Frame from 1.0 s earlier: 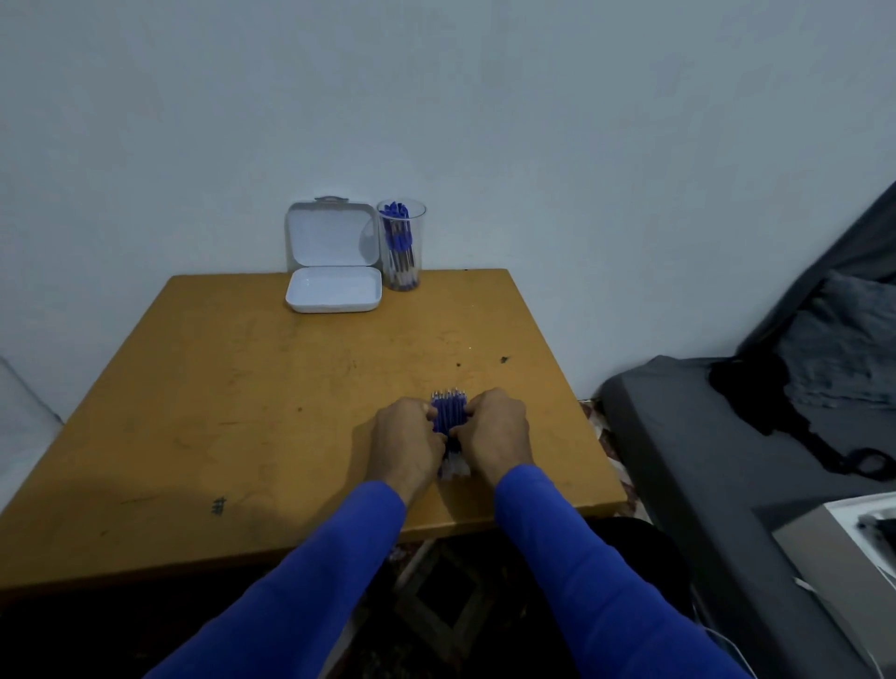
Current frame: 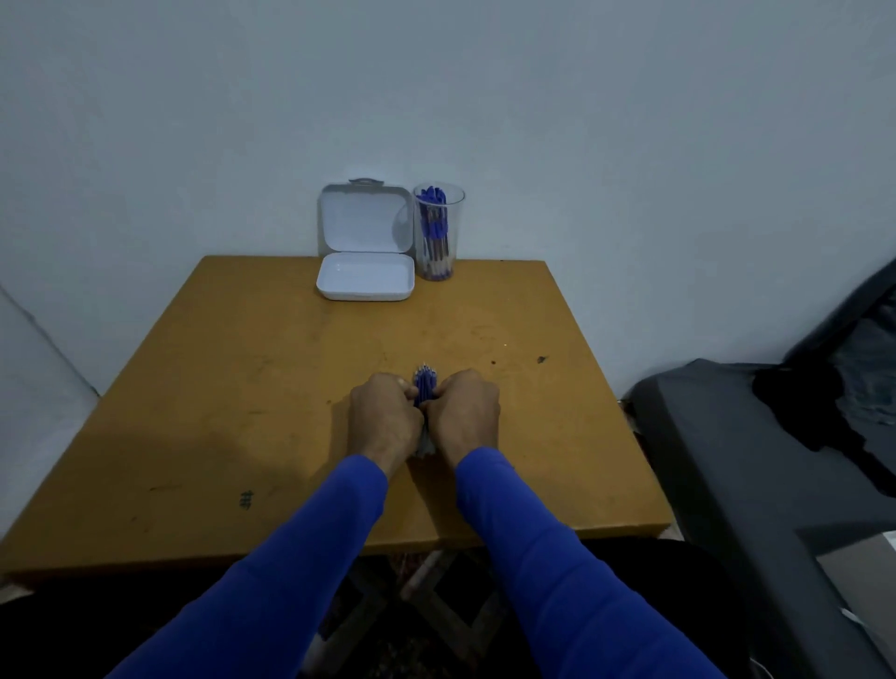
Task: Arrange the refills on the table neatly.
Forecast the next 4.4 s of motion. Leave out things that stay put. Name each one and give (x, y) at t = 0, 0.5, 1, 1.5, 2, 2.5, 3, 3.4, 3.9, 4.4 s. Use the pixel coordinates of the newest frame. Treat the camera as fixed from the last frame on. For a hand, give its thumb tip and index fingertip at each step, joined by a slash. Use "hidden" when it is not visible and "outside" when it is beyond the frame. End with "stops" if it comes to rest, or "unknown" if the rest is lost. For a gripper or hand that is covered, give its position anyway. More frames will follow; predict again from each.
bundle of blue pen refills: (426, 407) (367, 359) (365, 340) (363, 341) (365, 329) stops
left hand: (403, 405)/(410, 392) (350, 358)/(353, 345) (346, 335)/(348, 323) (359, 379)/(352, 337) (366, 350)/(381, 328) (364, 360)/(358, 327) (354, 363)/(353, 321) (353, 360)/(351, 318) (352, 362)/(350, 319) (357, 350)/(351, 317)
right hand: (434, 398)/(435, 401) (373, 350)/(377, 350) (370, 330)/(373, 327) (366, 375)/(371, 344) (371, 356)/(367, 333) (373, 359)/(375, 330) (374, 360)/(375, 328) (371, 359)/(374, 323) (370, 357)/(377, 327) (365, 351)/(376, 339)

